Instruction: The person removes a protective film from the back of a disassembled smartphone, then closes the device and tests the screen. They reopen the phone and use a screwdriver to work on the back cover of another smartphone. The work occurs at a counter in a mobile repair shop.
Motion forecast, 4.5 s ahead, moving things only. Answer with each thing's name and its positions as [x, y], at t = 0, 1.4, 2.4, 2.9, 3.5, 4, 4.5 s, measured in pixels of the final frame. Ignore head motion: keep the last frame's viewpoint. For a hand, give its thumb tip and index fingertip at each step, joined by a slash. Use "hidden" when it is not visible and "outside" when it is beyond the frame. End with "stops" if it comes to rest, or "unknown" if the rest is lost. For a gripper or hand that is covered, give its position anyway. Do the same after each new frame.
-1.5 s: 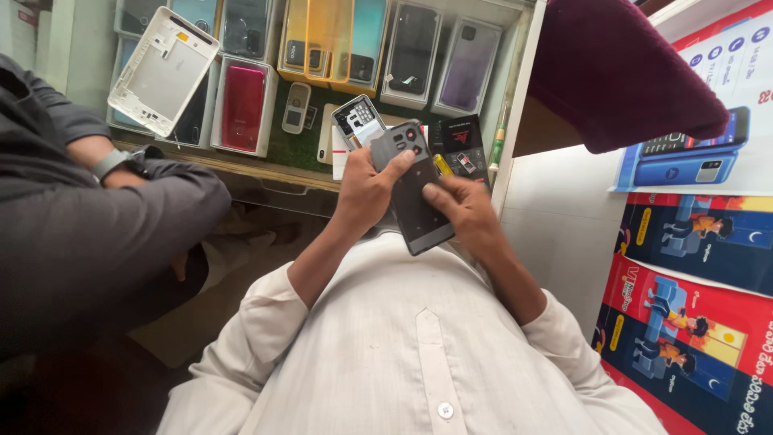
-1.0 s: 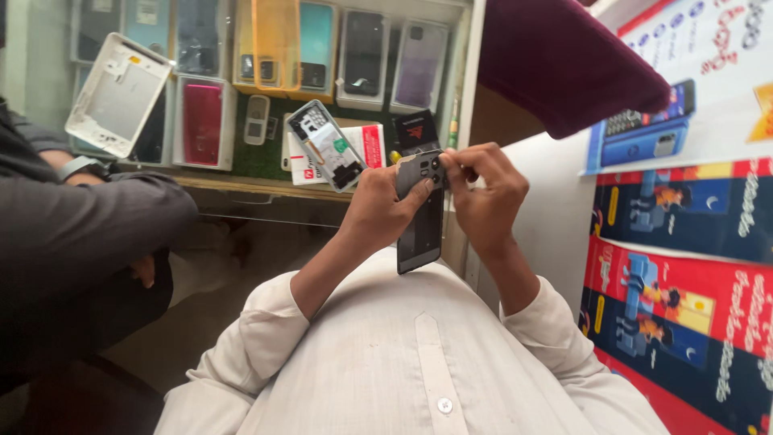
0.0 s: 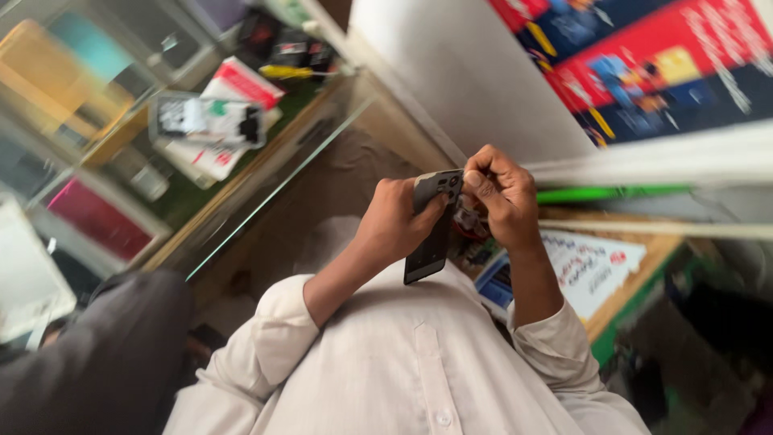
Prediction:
grey smartphone without back cover: [432, 226] [536, 373] [540, 395] [534, 402] [508, 371] [510, 393] [522, 415]
metal tweezers: hidden hidden [615, 367] [699, 428] [633, 390] [583, 362] [576, 394]
black touchscreen smartphone: hidden [642, 388] [642, 388] [642, 388] [631, 371] [648, 392] [648, 392]
left hand: [443, 198]/[442, 197] [563, 358]/[563, 351] [549, 373]/[547, 363] [544, 374]/[544, 360] [518, 345]/[517, 331] [518, 364]/[517, 349] [531, 384]/[517, 348]
right hand: [466, 170]/[470, 179] [562, 414]/[562, 413] [617, 376]/[622, 377] [705, 420]/[702, 418] [579, 356]/[632, 333] [586, 369]/[585, 352] [576, 401]/[573, 383]

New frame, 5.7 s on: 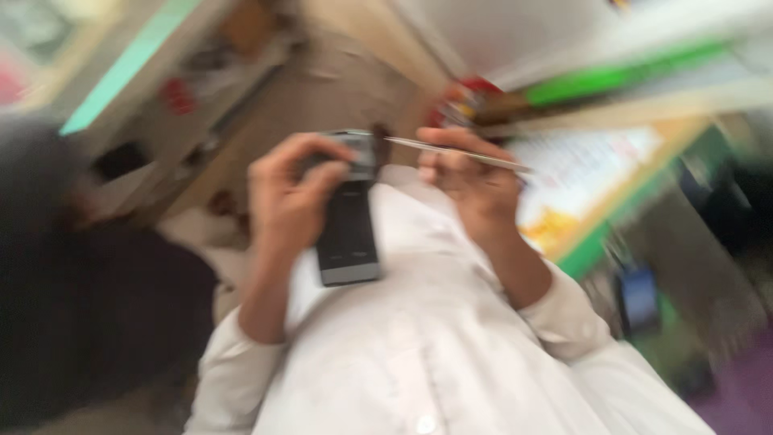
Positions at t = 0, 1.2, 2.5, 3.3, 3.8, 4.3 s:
grey smartphone without back cover: [347, 209] outside outside outside outside outside
metal tweezers: [459, 153] outside outside outside outside outside
left hand: [338, 171]/[343, 156] outside outside outside outside outside
right hand: [460, 155]/[435, 134] outside outside outside outside outside

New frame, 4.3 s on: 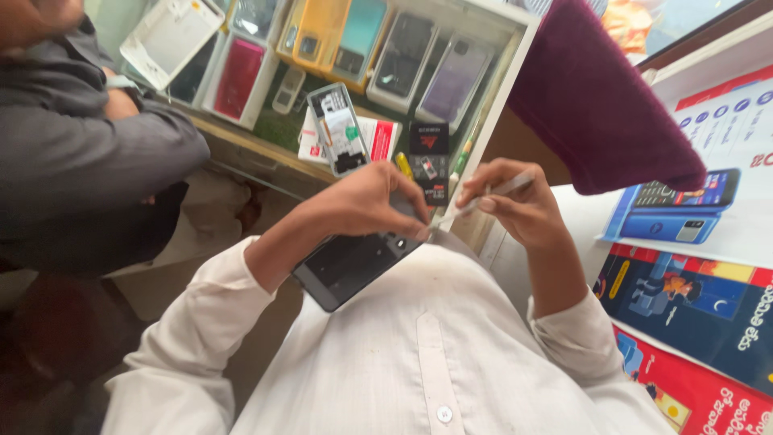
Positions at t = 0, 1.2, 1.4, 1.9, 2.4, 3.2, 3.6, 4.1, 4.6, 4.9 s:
grey smartphone without back cover: [360, 254] [329, 231] [326, 231] [315, 229] [303, 228] [304, 230] [316, 230] [313, 233] stops
metal tweezers: [489, 198] [419, 216] [410, 211] [396, 214] [383, 209] [392, 210] [398, 211] stops
left hand: [419, 237]/[421, 227] [380, 230]/[386, 223] [376, 227]/[382, 222] [364, 225]/[371, 219] [357, 221]/[359, 214] [358, 226]/[363, 216] [368, 210]/[386, 213] [363, 213]/[376, 214] [361, 216]/[376, 217] [363, 218]/[375, 223]
right hand: [480, 200]/[471, 187] [414, 220]/[421, 216] [405, 217]/[414, 210] [392, 216]/[402, 213] [377, 215]/[382, 205] [384, 215]/[381, 209] [390, 216]/[389, 208] [396, 214]/[402, 203] stops

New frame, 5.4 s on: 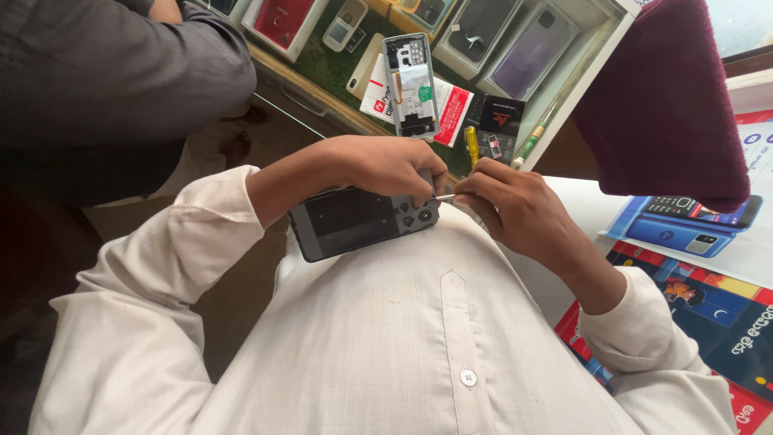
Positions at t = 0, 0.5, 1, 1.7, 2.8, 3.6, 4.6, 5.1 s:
grey smartphone without back cover: [365, 216] [384, 237] [408, 231] [446, 182] [416, 169] [414, 189] [454, 219] [481, 210]
metal tweezers: [460, 196] [486, 203] [510, 187] [505, 145] [486, 111] [485, 134] [540, 169] [561, 168]
left hand: [421, 203]/[426, 205] [440, 222]/[447, 220] [452, 200]/[462, 182] [429, 130]/[445, 97] [456, 119]/[462, 91] [456, 138]/[460, 111] [494, 181]/[502, 118] [521, 187]/[537, 132]
right hand: [454, 204]/[462, 194] [478, 208]/[489, 201] [485, 201]/[487, 187] [507, 149]/[507, 137] [493, 116]/[484, 93] [491, 136]/[489, 126] [494, 168]/[499, 155] [509, 162]/[505, 161]

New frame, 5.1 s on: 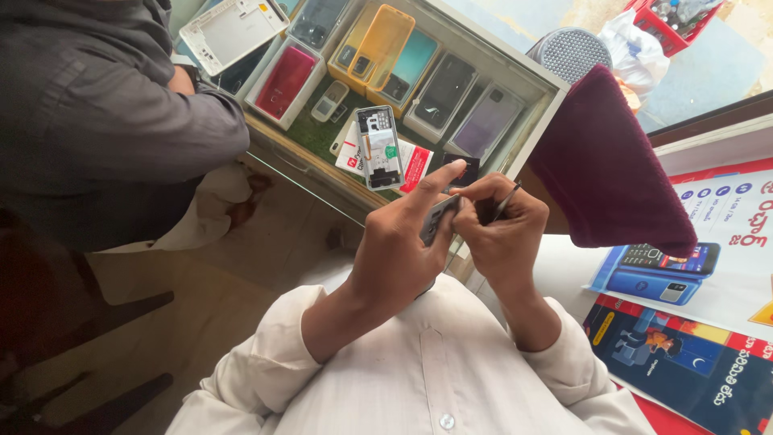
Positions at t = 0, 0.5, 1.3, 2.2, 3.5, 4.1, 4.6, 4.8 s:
grey smartphone without back cover: [431, 236] [425, 222] [402, 203] [407, 179] [408, 198] [398, 203] [392, 201] [392, 200]
metal tweezers: [505, 203] [500, 195] [464, 189] [506, 169] [477, 186] [468, 177] [462, 169] [460, 170]
left hand: [460, 211]/[460, 157] [449, 194]/[452, 137] [436, 171]/[441, 111] [444, 155]/[446, 141] [455, 171]/[455, 164] [442, 169]/[440, 167] [436, 166]/[432, 163] [434, 164]/[429, 163]
right hand: [461, 199]/[456, 197] [459, 184]/[453, 182] [447, 158]/[460, 165] [505, 175]/[514, 160] [476, 196]/[481, 181] [465, 178]/[477, 177] [462, 172]/[470, 171] [455, 176]/[465, 171]

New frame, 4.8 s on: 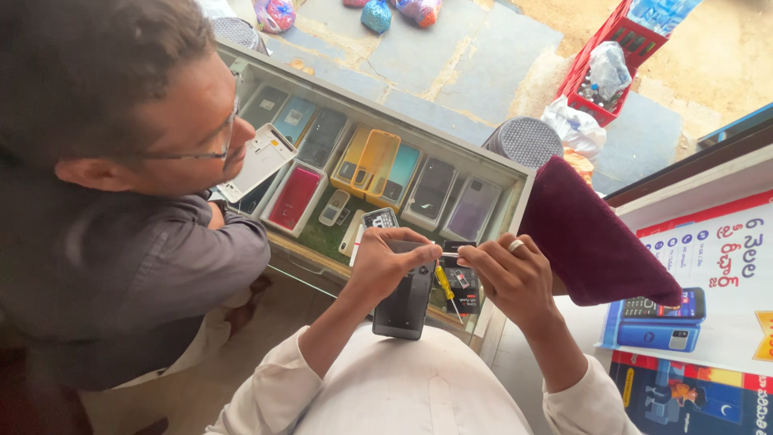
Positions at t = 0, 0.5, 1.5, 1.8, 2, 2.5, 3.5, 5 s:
grey smartphone without back cover: [403, 290] [403, 290] [398, 289] [401, 290] [399, 287] [407, 286] [413, 282] [432, 308]
metal tweezers: [461, 255] [462, 256] [449, 258] [452, 257] [453, 251] [456, 234] [549, 257] [475, 257]
left hand: [437, 252]/[431, 251] [441, 252]/[435, 252] [420, 240]/[425, 247] [423, 237]/[430, 245] [419, 238]/[426, 245] [428, 246]/[437, 253] [436, 243]/[440, 251] [450, 267]/[450, 270]
right hand: [458, 261]/[466, 255] [465, 260]/[471, 258] [454, 264]/[459, 259] [455, 260]/[459, 255] [457, 251]/[460, 247] [442, 238]/[440, 239] [518, 259]/[525, 259] [462, 248]/[460, 265]

